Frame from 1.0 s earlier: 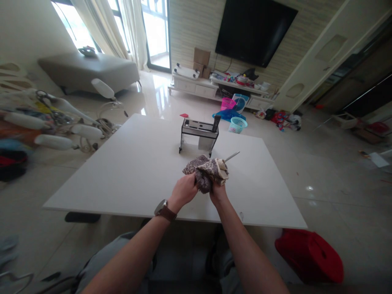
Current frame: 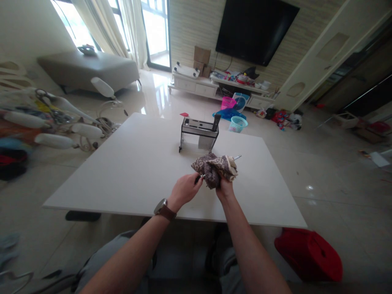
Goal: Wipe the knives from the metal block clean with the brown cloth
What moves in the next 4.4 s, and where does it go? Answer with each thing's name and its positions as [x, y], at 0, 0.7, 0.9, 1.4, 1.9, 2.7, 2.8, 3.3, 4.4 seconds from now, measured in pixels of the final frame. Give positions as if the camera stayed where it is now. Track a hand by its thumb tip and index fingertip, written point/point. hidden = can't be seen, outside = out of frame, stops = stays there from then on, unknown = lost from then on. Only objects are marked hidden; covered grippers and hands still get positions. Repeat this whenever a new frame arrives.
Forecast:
steel sharpening rod with black handle: [216, 169] [217, 169] [216, 170] [212, 173] [218, 165] [212, 172] [212, 173] [212, 163] [211, 173]
brown patterned cloth: [215, 170] [215, 170] [216, 169] [233, 166] [214, 168] [231, 165] [235, 165] [229, 165] hidden
right hand: [217, 168]/[220, 162] [217, 168]/[220, 163] [218, 167]/[221, 162] [235, 164]/[236, 160] [214, 170]/[220, 161] [235, 163]/[237, 159] [237, 163]/[239, 158] [229, 164]/[230, 161] unknown

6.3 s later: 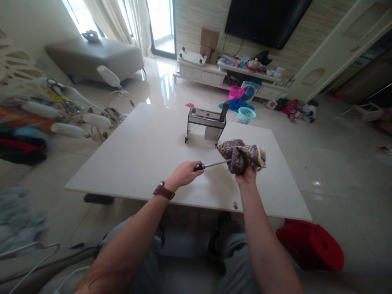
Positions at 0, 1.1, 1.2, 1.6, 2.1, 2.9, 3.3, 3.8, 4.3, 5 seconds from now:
steel sharpening rod with black handle: [215, 164] [222, 156] [222, 156] [222, 159] [216, 164] [218, 156] stops
brown patterned cloth: [242, 156] [214, 161] [214, 161] [222, 159] [239, 157] [226, 158] [213, 162] stops
right hand: [245, 155]/[247, 149] [215, 161]/[222, 153] [215, 161]/[222, 153] [225, 157]/[232, 149] [241, 156]/[244, 150] [226, 158]/[230, 153] [215, 162]/[221, 152] stops

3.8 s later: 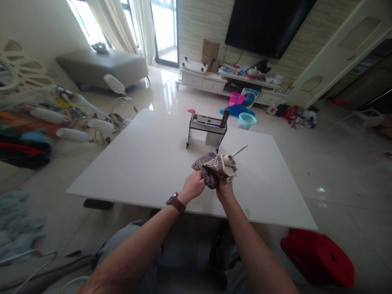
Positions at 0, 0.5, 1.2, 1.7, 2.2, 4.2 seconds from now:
steel sharpening rod with black handle: [222, 162] [222, 162] [222, 163] [221, 165] [224, 165] [214, 168]
brown patterned cloth: [214, 168] [215, 169] [215, 170] [214, 171] [217, 171] [241, 164]
left hand: [204, 177]/[208, 180] [205, 177]/[209, 180] [206, 177]/[209, 181] [206, 179]/[210, 182] [207, 177]/[210, 182] [202, 173]/[201, 172]
right hand: [215, 169]/[223, 159] [215, 169]/[223, 159] [214, 169]/[223, 159] [215, 170]/[222, 160] [218, 169]/[225, 159] [242, 163]/[244, 158]

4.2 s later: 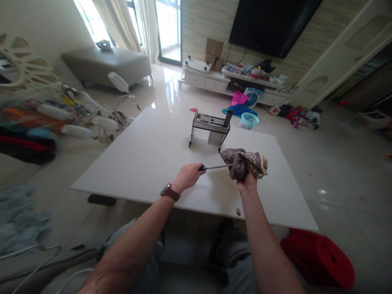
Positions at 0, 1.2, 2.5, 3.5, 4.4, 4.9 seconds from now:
steel sharpening rod with black handle: [216, 167] [226, 166] [224, 168] [217, 171] [222, 170] [224, 169]
brown patterned cloth: [244, 163] [221, 168] [222, 169] hidden [218, 171] [221, 170]
left hand: [204, 172]/[204, 171] [211, 174]/[211, 176] [211, 175]/[209, 177] [206, 173]/[205, 175] [207, 175]/[207, 176] [210, 174]/[209, 175]
right hand: [244, 162]/[246, 158] [223, 166]/[229, 159] [223, 167]/[228, 161] unknown

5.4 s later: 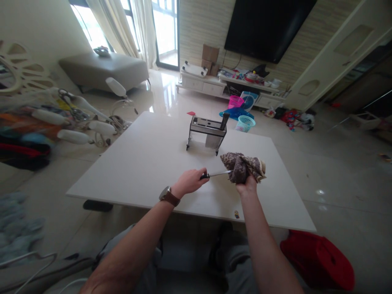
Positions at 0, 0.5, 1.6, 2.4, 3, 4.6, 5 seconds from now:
brown patterned cloth: [243, 167] [237, 166] [234, 167] [216, 170] [226, 169] [224, 169] [241, 166]
right hand: [245, 165]/[245, 162] [238, 165]/[239, 162] [235, 165]/[236, 161] [217, 171]/[224, 163] [228, 167]/[232, 161] [225, 167]/[230, 160] [243, 164]/[245, 159]

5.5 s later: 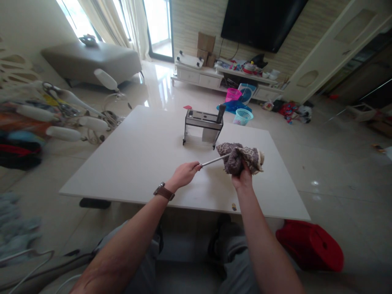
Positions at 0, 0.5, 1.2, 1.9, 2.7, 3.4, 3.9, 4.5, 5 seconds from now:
steel sharpening rod with black handle: [211, 162] [220, 162] [212, 167] [219, 161] [213, 166] [219, 160] [216, 168] [204, 142] [184, 138]
brown patterned cloth: [239, 158] [214, 165] [238, 160] [222, 162] [234, 160] [213, 164] [233, 159] [237, 159] [216, 162]
left hand: [200, 166]/[199, 171] [202, 171]/[203, 176] [201, 172]/[201, 172] [203, 168]/[203, 175] [203, 173]/[201, 172] [207, 174]/[208, 176] [207, 173]/[202, 179] [201, 161]/[200, 167] [199, 159]/[193, 158]
right hand: [239, 158]/[240, 154] [214, 164]/[220, 157] [238, 158]/[241, 153] [222, 162]/[225, 157] [235, 158]/[237, 154] [211, 165]/[218, 157] [236, 158]/[238, 152] [240, 159]/[240, 156] [231, 162]/[225, 160]

